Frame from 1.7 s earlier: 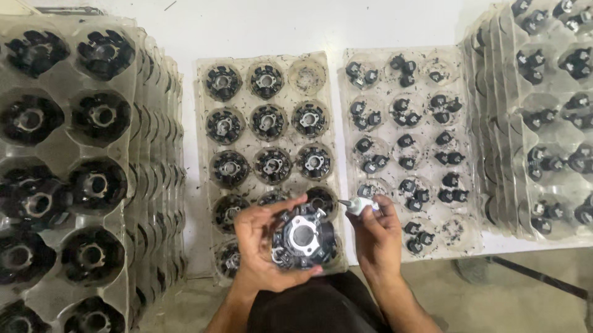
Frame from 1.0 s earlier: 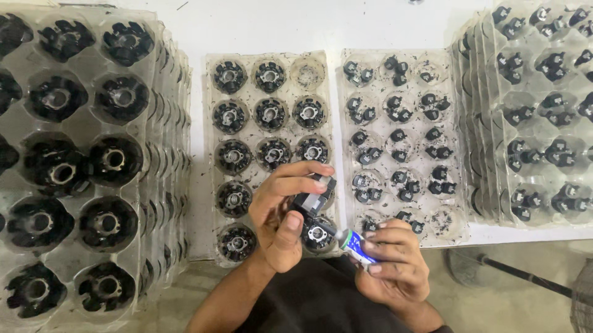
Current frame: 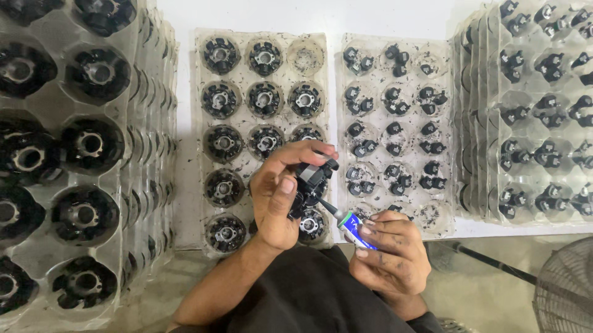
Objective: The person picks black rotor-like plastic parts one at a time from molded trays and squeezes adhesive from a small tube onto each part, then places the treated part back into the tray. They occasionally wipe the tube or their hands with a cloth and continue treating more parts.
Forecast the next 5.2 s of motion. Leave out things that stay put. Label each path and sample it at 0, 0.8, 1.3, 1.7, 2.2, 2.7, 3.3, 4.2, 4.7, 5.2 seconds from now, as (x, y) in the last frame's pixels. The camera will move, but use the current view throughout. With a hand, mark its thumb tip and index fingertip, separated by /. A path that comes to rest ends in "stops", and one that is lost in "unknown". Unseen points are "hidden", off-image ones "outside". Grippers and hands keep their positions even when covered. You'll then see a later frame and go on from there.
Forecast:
small adhesive tube: (357, 229) (350, 223) (350, 220) (346, 202) (393, 211) (399, 203) (169, 248) outside outside (23, 221)
black rotor part: (309, 183) (293, 181) (298, 180) (298, 171) (289, 62) (297, 63) stops
left hand: (290, 181)/(316, 163) (256, 173)/(285, 151) (262, 165)/(295, 151) (263, 156)/(294, 146) (271, 45)/(273, 45) (292, 107)/(294, 96) outside outside outside outside
right hand: (354, 242)/(365, 248) (349, 235)/(366, 245) (347, 231)/(360, 238) (356, 209)/(364, 217) (391, 216)/(411, 219) (399, 211)/(422, 214) (167, 254)/(187, 237) outside outside (18, 219)/(31, 210)

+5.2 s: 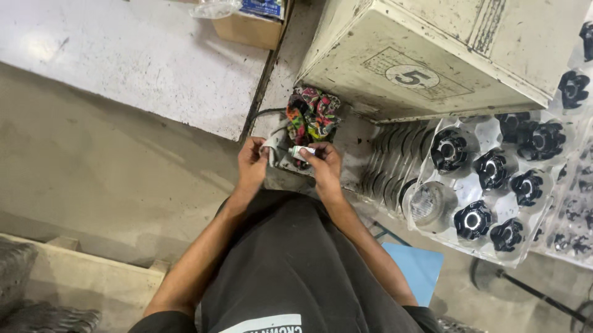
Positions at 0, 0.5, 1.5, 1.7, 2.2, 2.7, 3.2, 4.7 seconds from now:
small adhesive tube: (302, 152) (284, 153) (317, 120) (310, 130) (328, 145) (315, 137) (320, 127) (297, 147)
pale grey cloth: (272, 141) (268, 133) (288, 107) (278, 109) (277, 122) (290, 141) (284, 133) (280, 119)
left hand: (272, 145)/(269, 140) (264, 142)/(251, 136) (293, 114)/(273, 114) (285, 120)/(266, 118) (280, 128)/(265, 116) (301, 150)/(297, 142) (293, 138)/(285, 132) (287, 134)/(258, 125)
right hand: (303, 149)/(310, 144) (353, 155)/(327, 134) (328, 210)/(360, 149) (358, 174)/(364, 139) (330, 153)/(328, 150) (313, 147)/(313, 141) (323, 134)/(320, 133) (314, 153)/(313, 149)

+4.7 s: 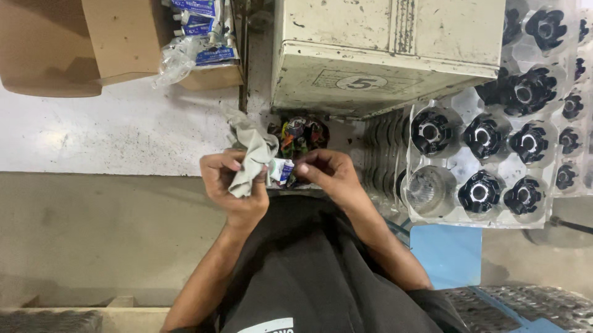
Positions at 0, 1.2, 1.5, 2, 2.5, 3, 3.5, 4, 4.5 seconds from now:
small adhesive tube: (281, 170) (296, 181) (299, 180) (299, 184) (303, 178) (298, 180) (296, 175) (302, 163) (295, 166)
pale grey cloth: (252, 153) (265, 157) (273, 159) (267, 163) (270, 151) (266, 160) (267, 161) (270, 155) (261, 155)
left hand: (265, 163)/(234, 165) (267, 156)/(244, 158) (281, 164)/(255, 165) (274, 162)/(259, 161) (279, 155)/(256, 156) (280, 173)/(255, 176) (276, 177)/(260, 183) (285, 166)/(263, 166) (270, 156)/(248, 159)
right hand: (301, 168)/(300, 165) (319, 194)/(320, 169) (312, 182)/(319, 167) (323, 192)/(314, 189) (332, 182)/(313, 178) (311, 176)/(311, 175) (307, 170)/(301, 171) (310, 162)/(309, 158) (313, 158)/(304, 163)

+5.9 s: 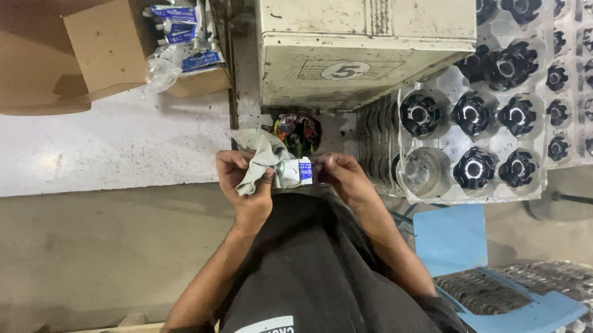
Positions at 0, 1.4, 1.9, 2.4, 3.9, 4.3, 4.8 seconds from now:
small adhesive tube: (296, 172) (376, 176) (507, 179) (542, 162) (562, 180) stops
pale grey cloth: (260, 157) (245, 139) stops
black rotor part: (506, 68) (506, 68) (506, 68) (506, 68) outside (592, 194) (579, 186)
left hand: (272, 166)/(245, 163) (318, 154)/(300, 123) (433, 165)/(428, 147) (467, 114)/(473, 96) (578, 220)/(551, 177) (592, 211)/(564, 166) (575, 201)/(550, 162)
right hand: (326, 162)/(311, 162) (393, 178)/(382, 171) (531, 180)/(514, 170) (559, 167)/(551, 158) (566, 180)/outside (566, 180)/(587, 176) (565, 176)/outside

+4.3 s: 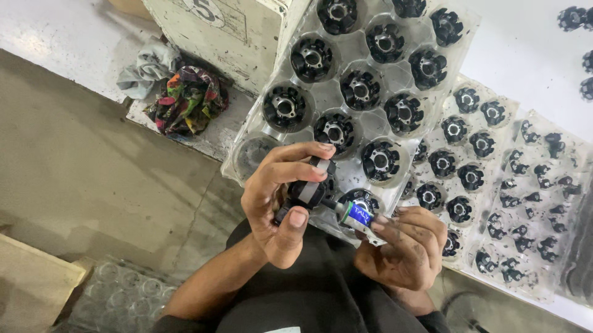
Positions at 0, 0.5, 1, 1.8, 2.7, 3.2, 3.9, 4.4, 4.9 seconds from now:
small adhesive tube: (361, 218) (363, 217) (362, 207) (360, 197) (391, 173) (397, 177) (429, 191) (432, 200) (430, 196)
black rotor part: (304, 188) (304, 181) (295, 171) (297, 163) (260, 162) (264, 166) stops
black rotor part: (338, 13) (338, 13) (338, 13) (338, 13) (338, 13) (338, 13) (338, 13) (336, 13) (321, 15)
left hand: (304, 209)/(315, 168) (299, 197)/(313, 164) (251, 169)/(280, 143) (255, 153)/(289, 132) (260, 146)/(259, 139) (254, 152)/(268, 142) (302, 106)/(309, 93) (318, 37)/(329, 20) (338, 21)/(321, 21)
right hand: (370, 225)/(380, 223) (370, 220)/(385, 220) (367, 210)/(384, 209) (372, 200)/(385, 198) (411, 176)/(397, 173) (416, 183)/(405, 175) (439, 199)/(446, 193) (440, 208)/(447, 202) (438, 205)/(446, 198)

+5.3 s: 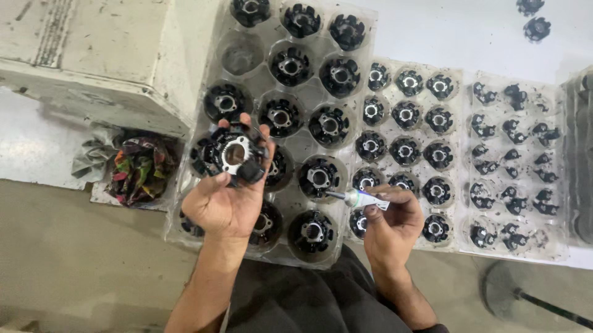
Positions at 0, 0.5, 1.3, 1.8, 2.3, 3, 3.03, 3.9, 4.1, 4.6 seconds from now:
small adhesive tube: (365, 200) (343, 240) (339, 247) (340, 246) (341, 241) (380, 217) (380, 217) (411, 212) (412, 211) (408, 204)
black rotor part: (235, 154) (240, 232) (251, 224) (247, 222) (263, 212) (229, 76) (227, 67) (248, 53) stops
black rotor part: (290, 66) (290, 66) (290, 66) (290, 66) (290, 66) (290, 66) (290, 66) (290, 66) (290, 66) (315, 136)
left hand: (214, 179)/(225, 125) (242, 243)/(272, 200) (254, 230)/(281, 197) (219, 213)/(251, 183) (230, 199)/(263, 174) (196, 52)/(218, 48) (196, 44)/(216, 43) (248, 9)/(257, 6) (281, 76)/(274, 79) (305, 155)/(300, 126)
right hand: (370, 208)/(384, 201) (347, 244)/(363, 249) (349, 255)/(352, 260) (351, 248)/(358, 256) (354, 249)/(357, 255) (381, 222)/(404, 229) (381, 222)/(403, 228) (411, 216)/(430, 216) (413, 215)/(428, 214) (413, 214)/(426, 206)

